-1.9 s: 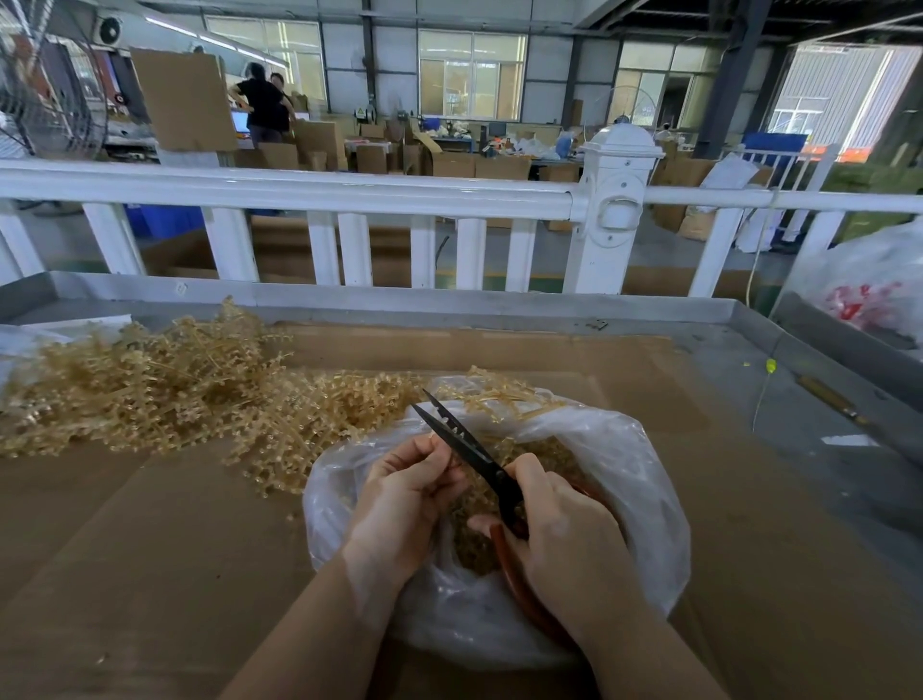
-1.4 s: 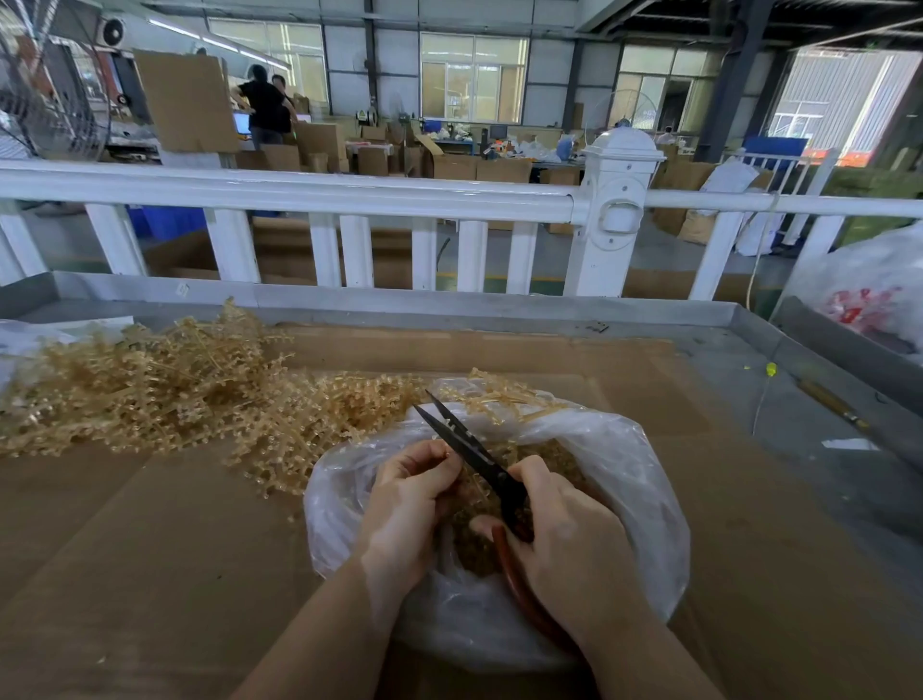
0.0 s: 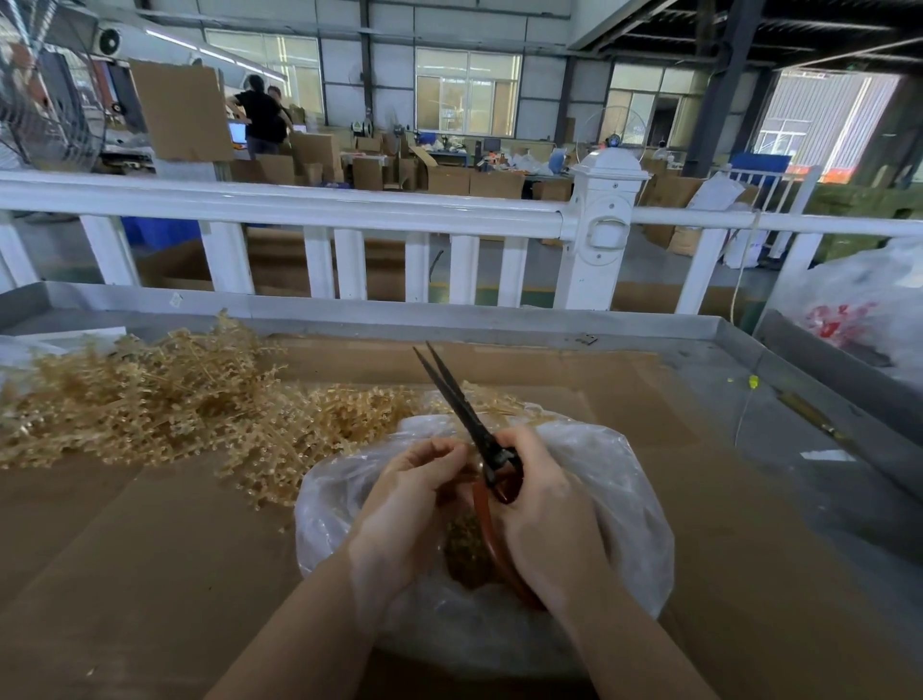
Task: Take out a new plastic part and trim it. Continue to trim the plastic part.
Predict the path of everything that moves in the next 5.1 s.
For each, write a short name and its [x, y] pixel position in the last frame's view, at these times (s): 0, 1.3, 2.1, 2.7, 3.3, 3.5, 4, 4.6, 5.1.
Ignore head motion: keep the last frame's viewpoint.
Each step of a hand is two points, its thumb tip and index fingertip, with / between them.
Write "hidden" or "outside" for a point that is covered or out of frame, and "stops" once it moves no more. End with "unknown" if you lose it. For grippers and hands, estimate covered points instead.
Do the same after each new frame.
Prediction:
black scissors with red handles: [495, 460] [550, 434] [515, 457] [505, 480] [506, 482] [506, 482] [509, 482] [499, 483] [492, 487]
golden branched plastic part: [470, 465] [490, 448] [451, 452] [414, 457] [417, 458] [414, 459] [390, 465] [385, 426] [379, 411]
left hand: [473, 453]/[480, 452] [475, 449]/[486, 440] [485, 485]/[482, 459] [430, 452]/[423, 441] [429, 464]/[426, 447] [423, 461]/[418, 433] [441, 467]/[419, 455] [422, 435]/[408, 426] [414, 426]/[400, 421]
right hand: [465, 475]/[476, 448] [508, 444]/[522, 413] [489, 469]/[496, 443] [468, 501]/[497, 472] [472, 505]/[502, 471] [473, 503]/[503, 471] [472, 502]/[505, 471] [466, 509]/[495, 474] [459, 517]/[486, 478]

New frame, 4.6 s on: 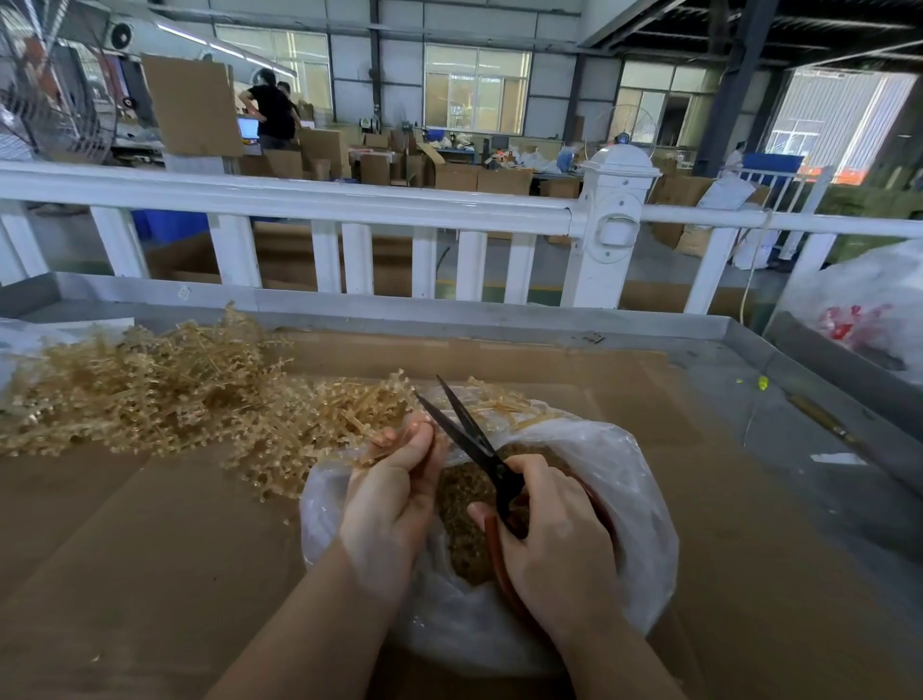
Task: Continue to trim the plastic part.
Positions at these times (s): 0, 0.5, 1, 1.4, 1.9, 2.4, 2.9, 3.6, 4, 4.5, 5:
golden branched plastic part: [391, 420] [385, 405] [388, 400] [383, 393] [384, 390] [391, 397] [396, 410] [402, 423] [399, 428] stops
left hand: [428, 429]/[414, 421] [419, 420]/[406, 415] [421, 415]/[407, 413] [420, 406]/[412, 401] [421, 402]/[415, 391] [427, 415]/[415, 408] [427, 431]/[420, 423] [435, 436]/[424, 435] [433, 440]/[429, 435] [436, 443]/[427, 438] [440, 442]/[427, 439]
right hand: [471, 505]/[501, 470] [464, 512]/[491, 474] [465, 512]/[493, 473] [466, 501]/[491, 469] [456, 494]/[484, 472] [452, 488]/[483, 471] [451, 498]/[481, 477] [456, 510]/[491, 488] stops

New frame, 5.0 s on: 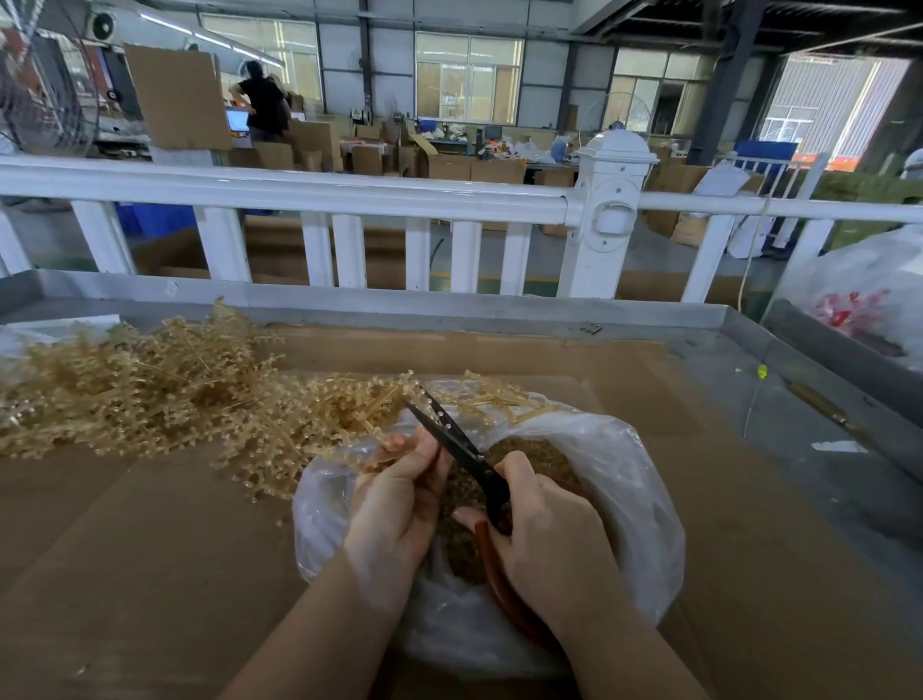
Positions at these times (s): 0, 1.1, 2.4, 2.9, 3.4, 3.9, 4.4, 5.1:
black scissors with red handles: [493, 485] [494, 474] [501, 469] [497, 477] [504, 469] [501, 470] stops
golden branched plastic part: [399, 429] [399, 441] [416, 435] [416, 419] [426, 419] [427, 418] [420, 419] [420, 427]
left hand: [436, 438]/[422, 435] [449, 450]/[436, 443] [459, 449]/[462, 426] [448, 438]/[453, 438] [463, 446]/[456, 442] [464, 448]/[462, 445] [453, 443]/[455, 437] [454, 444]/[452, 446]
right hand: [451, 508]/[492, 486] [457, 491]/[489, 473] [466, 487]/[494, 469] [458, 493]/[490, 477] [465, 485]/[492, 466] [463, 484]/[495, 466] [455, 495]/[489, 469] [453, 497]/[483, 473]

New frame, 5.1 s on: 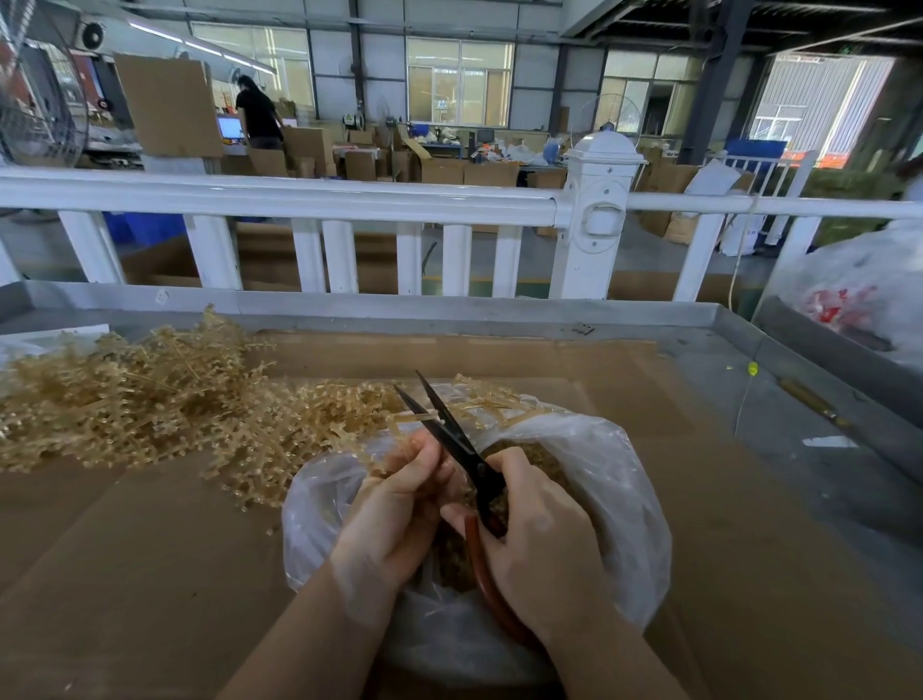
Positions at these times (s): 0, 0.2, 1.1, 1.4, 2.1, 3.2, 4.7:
golden branched plastic part: [410, 432] [412, 432] [416, 432] [416, 431] [410, 428] [397, 409] [389, 421]
left hand: [444, 448]/[441, 450] [448, 448]/[445, 448] [447, 453]/[447, 444] [450, 451]/[445, 444] [411, 426]/[435, 426] [426, 439]/[423, 427] [432, 453]/[423, 436]
right hand: [442, 502]/[473, 477] [443, 500]/[476, 475] [442, 498]/[482, 481] [444, 498]/[485, 483] [449, 496]/[484, 475] [452, 506]/[486, 478] [454, 523]/[485, 496]

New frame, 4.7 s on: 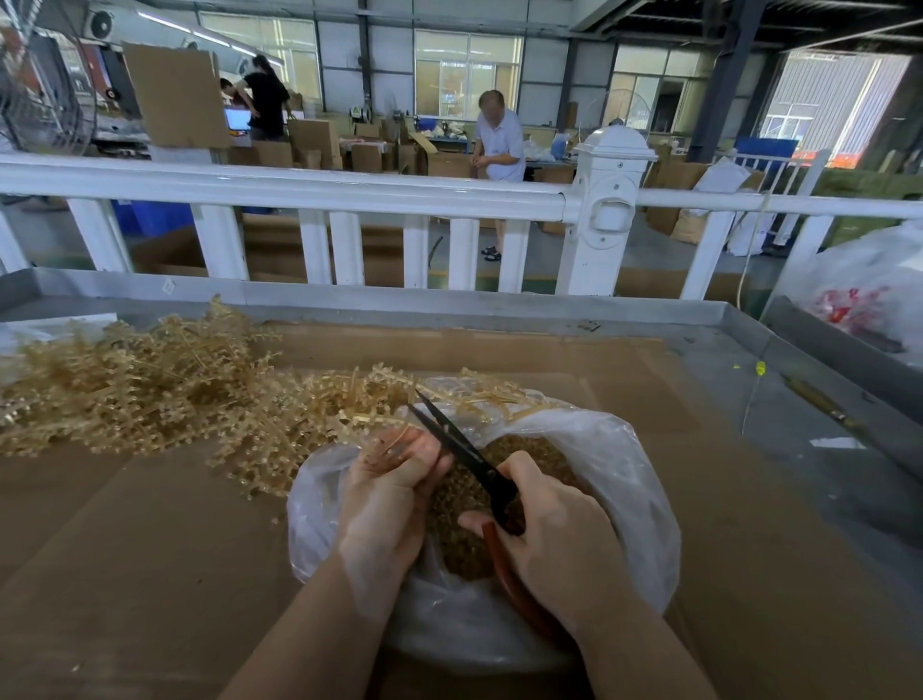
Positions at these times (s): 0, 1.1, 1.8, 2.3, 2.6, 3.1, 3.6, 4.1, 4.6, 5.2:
black scissors with red handles: [499, 488] [496, 482] [500, 485] [510, 473] [507, 478] [510, 477] [511, 473] [500, 483] stops
golden branched plastic part: [395, 413] [399, 413] [412, 411] [416, 412] [403, 423] [414, 410] [414, 405] [419, 418] [423, 423] [435, 419]
left hand: [438, 445]/[429, 428] [434, 443]/[442, 433] [443, 438]/[455, 431] [448, 439]/[451, 440] [448, 444]/[425, 426] [433, 433]/[429, 430] [426, 430]/[426, 430] [430, 435]/[430, 434] [438, 439]/[448, 441] [448, 446]/[456, 450]
right hand: [459, 515]/[490, 489] [459, 513]/[485, 478] [460, 510]/[492, 486] [468, 497]/[500, 475] [467, 501]/[498, 481] [467, 502]/[499, 481] [469, 495]/[499, 473] [465, 510]/[490, 481] stops

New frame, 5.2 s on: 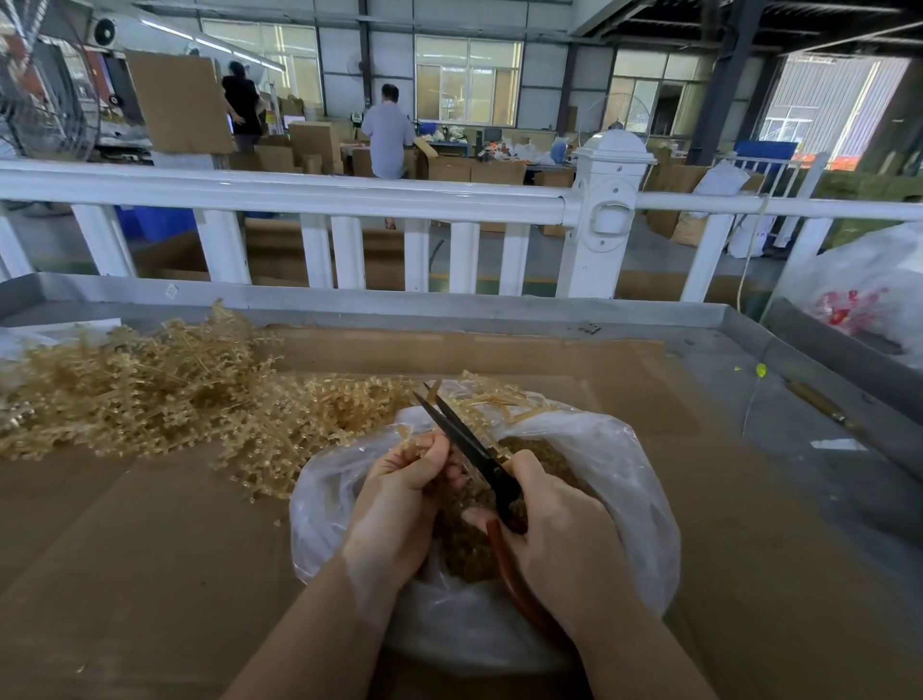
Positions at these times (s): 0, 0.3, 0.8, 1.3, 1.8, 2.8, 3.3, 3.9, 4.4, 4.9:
black scissors with red handles: [503, 485] [503, 485] [500, 488] [500, 492] [504, 495] [514, 478] [521, 469] [513, 471] [501, 485] [498, 491]
golden branched plastic part: [436, 421] [433, 423] [417, 421] [418, 424] [419, 431] [439, 415] [435, 407] [426, 391] [408, 384] [407, 390]
left hand: [449, 449]/[457, 452] [449, 445]/[457, 449] [427, 434]/[429, 429] [432, 438]/[435, 441] [434, 438]/[451, 440] [430, 437]/[442, 425] [436, 450]/[421, 405] [437, 446]/[432, 417] [425, 438]/[409, 404] [421, 443]/[409, 407]
right hand: [463, 507]/[495, 481] [464, 507]/[495, 476] [462, 514]/[494, 489] [460, 520]/[495, 493] [463, 519]/[491, 492] [475, 499]/[508, 488] [479, 492]/[509, 471] [476, 497]/[503, 475] [461, 523]/[489, 488] [459, 528]/[486, 497]

